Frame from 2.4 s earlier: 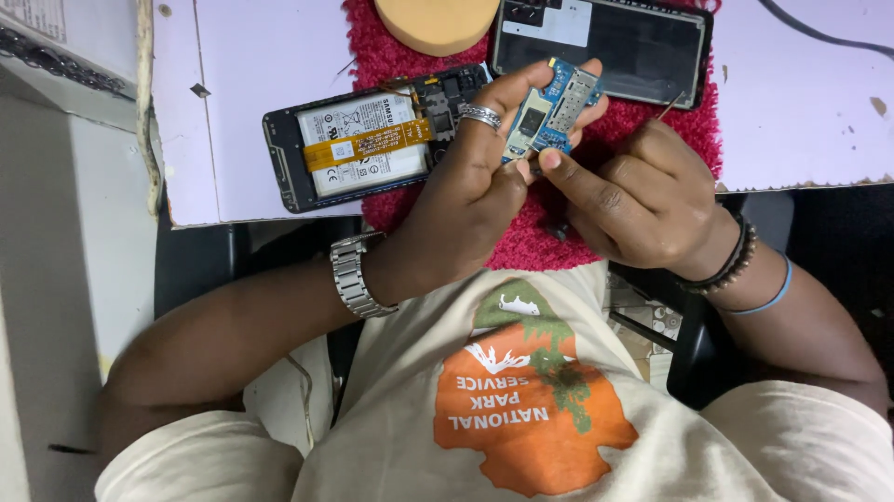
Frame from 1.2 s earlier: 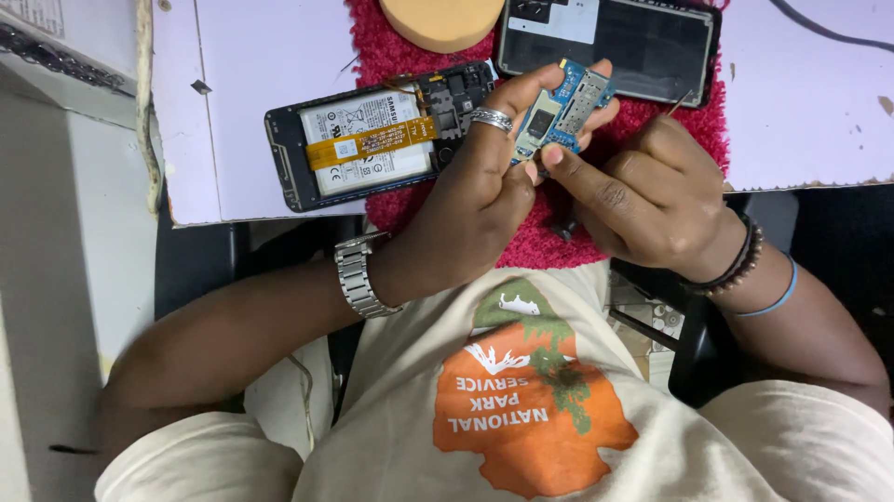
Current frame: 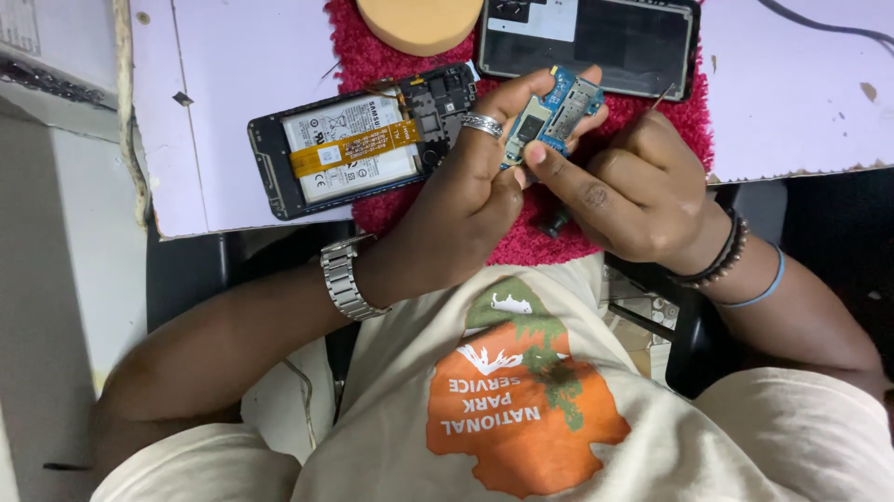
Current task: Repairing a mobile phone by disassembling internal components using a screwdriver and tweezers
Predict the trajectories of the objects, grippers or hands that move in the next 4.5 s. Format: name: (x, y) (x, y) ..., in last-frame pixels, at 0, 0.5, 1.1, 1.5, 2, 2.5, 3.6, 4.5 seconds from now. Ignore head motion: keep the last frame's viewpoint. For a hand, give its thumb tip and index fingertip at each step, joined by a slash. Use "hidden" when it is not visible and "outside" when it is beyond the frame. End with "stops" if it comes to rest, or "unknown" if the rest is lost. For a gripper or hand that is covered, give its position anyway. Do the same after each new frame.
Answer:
blue phone circuit board: (552, 119) (544, 118) (545, 118) (544, 117) (543, 119) (539, 114) (545, 124) (560, 135)
right hand: (562, 177)/(536, 152) (561, 182)/(541, 157) (569, 184)/(539, 155) (567, 178)/(540, 153) (560, 180)/(537, 154) (566, 183)/(540, 152) (576, 204)/(562, 183) (687, 130)/(649, 138)

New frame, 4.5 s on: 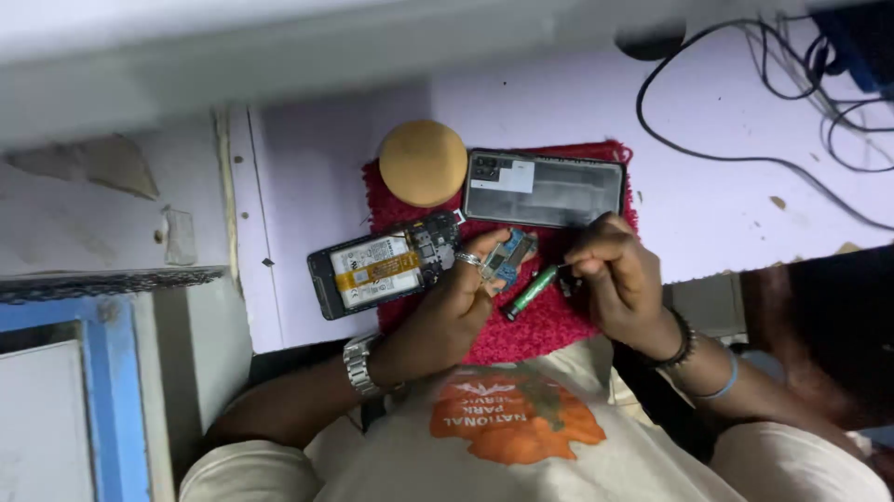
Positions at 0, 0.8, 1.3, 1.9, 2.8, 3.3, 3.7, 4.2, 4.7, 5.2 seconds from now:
right hand: (589, 262)/(571, 260) (540, 279)/(522, 260) (528, 291)/(509, 269) (521, 290)/(500, 265) (520, 287)/(504, 265) (520, 285)/(502, 263) (521, 289)/(502, 269) (521, 281)/(502, 261) (522, 294)/(507, 264) (516, 290)/(507, 266)

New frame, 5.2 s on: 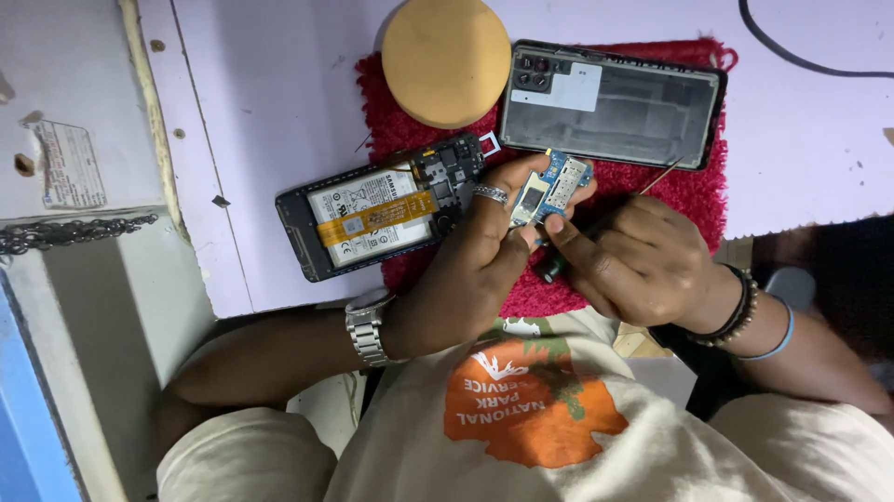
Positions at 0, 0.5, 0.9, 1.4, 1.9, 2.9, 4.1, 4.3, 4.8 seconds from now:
blue phone circuit board: (552, 192) (550, 191) (555, 194) (577, 220) (567, 212) (563, 209) (555, 233) stops
thin metal pry tool: hidden hidden hidden (655, 240) (696, 260) hidden (582, 216) stops
left hand: (536, 234)/(558, 165) (533, 240)/(556, 160) (530, 240)/(555, 162) (546, 253)/(580, 184) (544, 246)/(572, 173) (545, 232)/(574, 165) (539, 232)/(556, 211) stops
right hand: (567, 255)/(557, 222) (569, 257)/(553, 222) (571, 249)/(549, 215) (665, 252)/(666, 226) (604, 259)/(711, 240) (613, 224)/(595, 206) (607, 230)/(583, 218) (604, 225)/(585, 213) (602, 238)/(580, 221)

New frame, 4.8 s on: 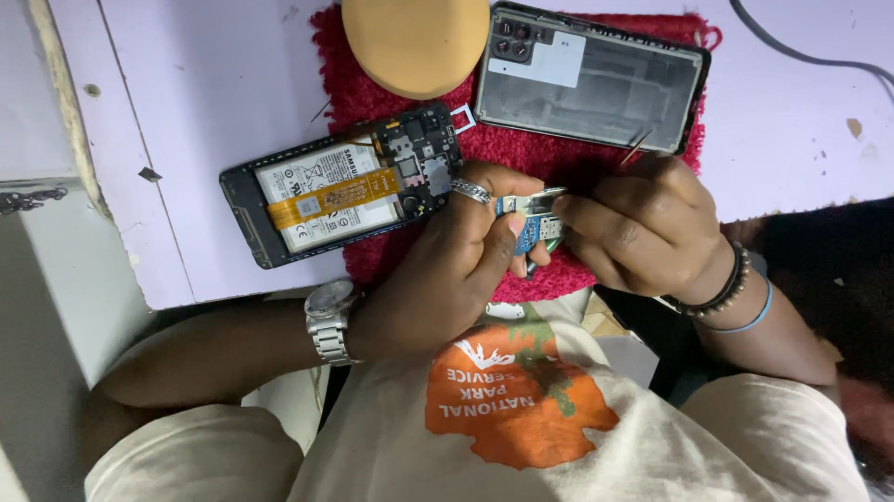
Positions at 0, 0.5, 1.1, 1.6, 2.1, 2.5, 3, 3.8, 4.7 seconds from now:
blue phone circuit board: (534, 220) (533, 218) (533, 216) (536, 217) (536, 219) (538, 219) (538, 218) (545, 225) (551, 203)
thin metal pry tool: (562, 202) (561, 202) (561, 198) (565, 199) (563, 201) (563, 201) (565, 204) hidden (657, 157)
left hand: (515, 218)/(536, 194) (515, 219)/(535, 193) (515, 220)/(535, 195) (516, 221)/(539, 194) (516, 221)/(540, 195) (516, 221)/(539, 193) (517, 221)/(542, 197) (523, 221)/(545, 210) (533, 231)/(536, 185)
right hand: (583, 224)/(561, 205) (584, 228)/(564, 205) (581, 225)/(567, 199) (585, 232)/(568, 202) (579, 236)/(566, 204) (582, 236)/(569, 206) (589, 239)/(569, 208) (603, 243)/(599, 229) (697, 159)/(686, 164)

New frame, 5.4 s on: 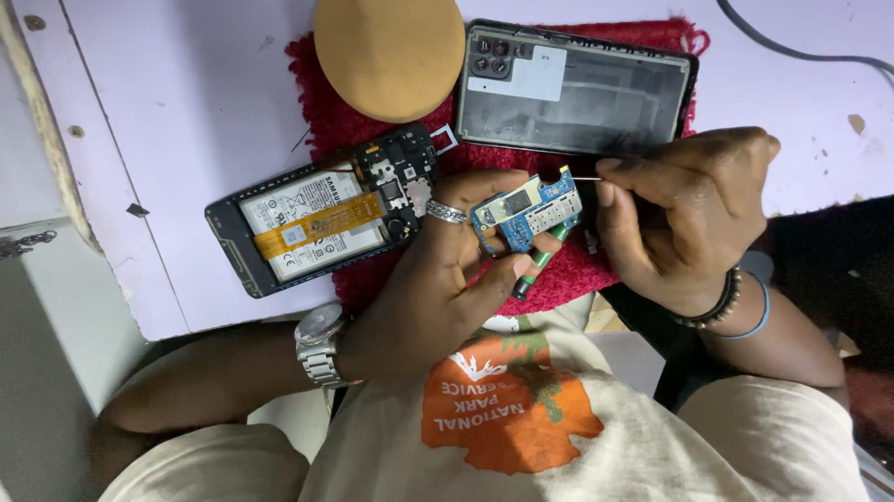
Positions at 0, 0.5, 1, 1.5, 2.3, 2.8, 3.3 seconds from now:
thin metal pry tool: (598, 179) (622, 152) (652, 189) (663, 260) (677, 174) (638, 226) (639, 213)
left hand: (523, 264)/(523, 187) (519, 250)/(519, 178) (508, 243)/(525, 179) (508, 252)/(526, 181) (516, 247)/(528, 187) (513, 244)/(526, 185) (508, 240)/(521, 180)
right hand: (617, 177)/(613, 173) (648, 176)/(619, 168) (576, 199)/(692, 142) (640, 268)/(636, 237) (660, 173)/(739, 174) (611, 233)/(655, 252) (623, 214)/(646, 241)

